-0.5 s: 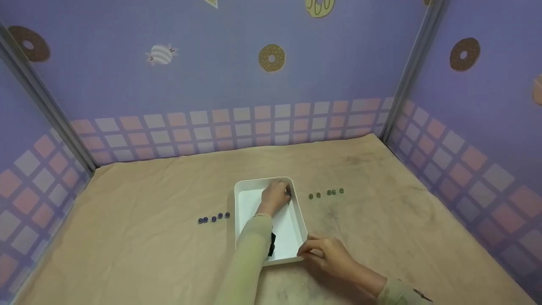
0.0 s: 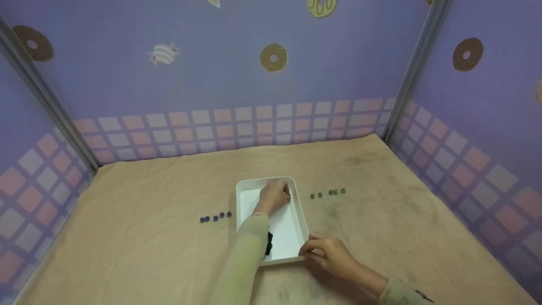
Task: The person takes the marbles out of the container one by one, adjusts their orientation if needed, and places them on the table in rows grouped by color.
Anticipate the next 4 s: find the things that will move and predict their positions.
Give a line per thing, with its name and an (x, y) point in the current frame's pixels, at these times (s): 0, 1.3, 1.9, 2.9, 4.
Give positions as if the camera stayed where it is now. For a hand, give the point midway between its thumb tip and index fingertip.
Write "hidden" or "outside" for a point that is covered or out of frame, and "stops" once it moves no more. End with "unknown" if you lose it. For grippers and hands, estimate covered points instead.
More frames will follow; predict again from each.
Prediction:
blue marble: hidden (276, 183) (252, 186) (203, 205) (194, 221)
left hand: (285, 192) (274, 181) (251, 186) (201, 202) (191, 218)

